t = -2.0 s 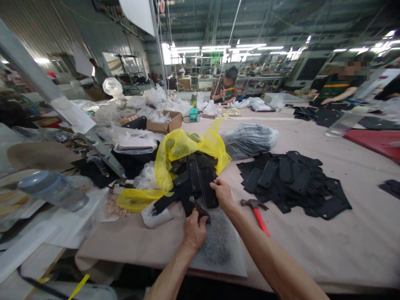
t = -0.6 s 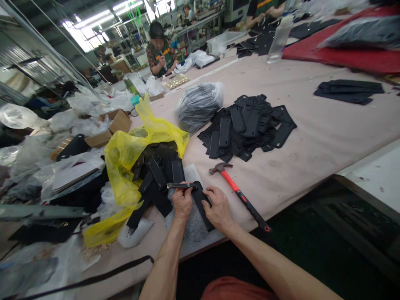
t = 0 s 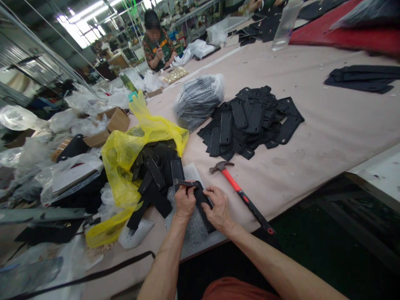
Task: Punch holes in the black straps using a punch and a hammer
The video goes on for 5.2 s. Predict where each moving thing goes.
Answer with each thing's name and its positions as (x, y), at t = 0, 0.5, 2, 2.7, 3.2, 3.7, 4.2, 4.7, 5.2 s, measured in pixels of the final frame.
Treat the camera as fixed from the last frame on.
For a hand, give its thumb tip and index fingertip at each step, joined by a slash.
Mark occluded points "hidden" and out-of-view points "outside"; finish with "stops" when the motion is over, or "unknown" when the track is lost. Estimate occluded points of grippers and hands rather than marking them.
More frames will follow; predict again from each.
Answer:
metal hole punch: (186, 183) (192, 182) (193, 180) (191, 181) (176, 182) (176, 191) (181, 194) (180, 197) (182, 197)
red-handled claw hammer: (239, 191) (238, 189) hidden (249, 188) stops
black strap: (204, 207) (206, 208) (206, 208) (205, 208) (203, 204) (193, 185) stops
left hand: (191, 186)/(194, 183) (194, 186)/(196, 182) (194, 187)/(196, 183) (193, 186)/(195, 183) (186, 187)/(186, 184) (186, 193)/(188, 190) (188, 195)/(191, 192) (190, 198)/(192, 195) (193, 198)/(194, 195)
right hand: (205, 203)/(202, 192) (225, 193)/(223, 183) unknown

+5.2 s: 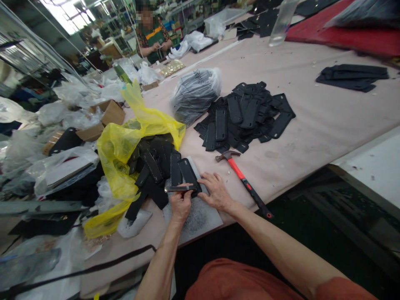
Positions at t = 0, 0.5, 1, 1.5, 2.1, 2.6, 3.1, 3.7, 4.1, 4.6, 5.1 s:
metal hole punch: (179, 188) (186, 186) (191, 183) (193, 183) (195, 185) (187, 182) (173, 184) (174, 187) (168, 191) stops
red-handled claw hammer: (243, 179) (243, 179) (244, 186) (297, 107) (230, 189) (235, 183) (239, 184) stops
black strap: (189, 177) (190, 176) (189, 175) (189, 175) (189, 175) (189, 175) (189, 176) (190, 176) (192, 176) (203, 151) hidden
left hand: (190, 189)/(191, 186) (192, 189)/(195, 185) (193, 190)/(195, 186) (192, 191)/(195, 187) (193, 190)/(195, 188) (192, 190)/(194, 187) (185, 186)/(185, 184) (184, 190)/(184, 186) (177, 191)/(177, 188) stops
right hand: (200, 195)/(197, 182) (202, 193)/(199, 181) (237, 186)/(239, 188) (255, 156)/(249, 160) (230, 193)/(241, 198) (228, 186)/(225, 178) (201, 195)/(195, 186) (198, 186)/(198, 175) (197, 181)/(197, 172) (211, 154)/(209, 154) (170, 174)/(178, 159)

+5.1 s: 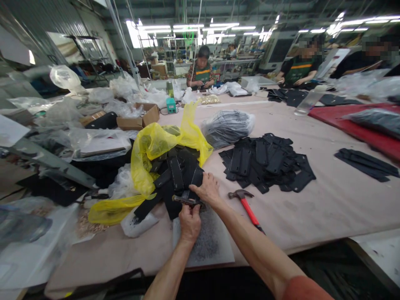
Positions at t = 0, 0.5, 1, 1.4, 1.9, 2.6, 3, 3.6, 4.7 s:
metal hole punch: (188, 201) (188, 201) (188, 203) (199, 187) (193, 188) (203, 191) (204, 190) (208, 189) (212, 190)
red-handled claw hammer: (254, 219) (254, 219) (254, 219) (254, 219) (254, 219) (254, 219) (254, 219) (254, 219) (280, 195)
black strap: (196, 182) (208, 181) (211, 213) (215, 219) (215, 217) (215, 219) (215, 218) (216, 219) (218, 223)
left hand: (197, 205)/(197, 203) (197, 204)/(195, 203) (198, 206)/(196, 203) (206, 192)/(205, 189) (201, 193)/(201, 191) (211, 196)/(212, 194) stops
right hand: (193, 186)/(204, 175) (212, 193)/(213, 181) (219, 222)/(218, 208) (225, 226)/(219, 211) (221, 228)/(225, 215) (220, 233)/(222, 215) (220, 232)/(221, 215) (219, 233)/(221, 216) (282, 198)/(280, 206)

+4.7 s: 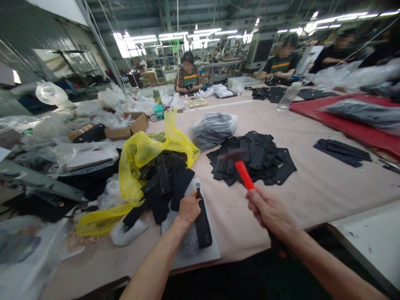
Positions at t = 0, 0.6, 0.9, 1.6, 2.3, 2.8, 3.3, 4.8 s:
metal hole punch: (198, 191) (199, 190) (198, 189) (196, 190) (186, 194) (183, 200) (186, 201) (194, 196)
red-handled claw hammer: (251, 190) (320, 158) (244, 199) (242, 214) (242, 214) (242, 214) (242, 214) (241, 218)
black strap: (202, 223) (202, 223) (202, 223) (203, 220) (201, 218) (194, 191) stops
left hand: (198, 198)/(200, 194) (199, 198)/(200, 194) (198, 198)/(200, 194) (199, 197)/(201, 195) (193, 197)/(194, 196) (190, 203)/(192, 200) (194, 204)/(196, 201) (197, 203)/(198, 199)
right hand: (249, 192)/(250, 200) (274, 181)/(262, 187) (243, 206)/(249, 214) (204, 243)/(202, 221) (204, 243)/(201, 221) (197, 208)/(197, 191) (203, 211)/(201, 198) (237, 222)/(237, 219)

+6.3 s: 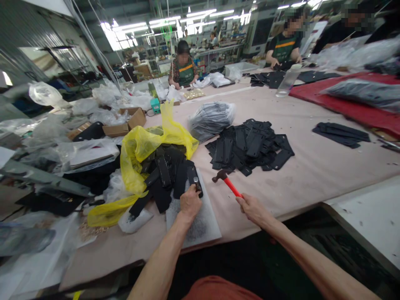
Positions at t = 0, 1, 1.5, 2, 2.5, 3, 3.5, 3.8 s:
metal hole punch: (197, 185) (181, 187) (185, 189) (176, 188) (177, 186) stops
black strap: (194, 180) (195, 182) (195, 181) (201, 187) (203, 190) (207, 185) (222, 192) (222, 195)
left hand: (197, 192)/(198, 189) (190, 189)/(192, 188) (191, 192)/(193, 190) (184, 189)/(184, 188) stops
right hand: (239, 197)/(240, 202) (204, 198)/(202, 187) (197, 185)/(202, 176) (209, 189)/(207, 190) (210, 193)/(210, 194) (212, 189)/(211, 186) (220, 181)/(222, 188) (221, 186)/(223, 193)

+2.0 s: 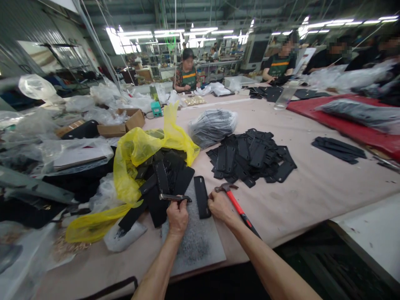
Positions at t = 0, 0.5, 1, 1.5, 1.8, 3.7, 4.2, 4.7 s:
black strap: (202, 197) (204, 201) (209, 196) (228, 206) (229, 210) (228, 185) (222, 161) (222, 153)
right hand: (211, 200)/(209, 201) (213, 205)/(212, 207) (215, 201)/(214, 198) (227, 193)/(228, 201) (230, 200)/(230, 207) (223, 180)/(222, 181) (223, 171)/(223, 165) (226, 170)/(221, 166)

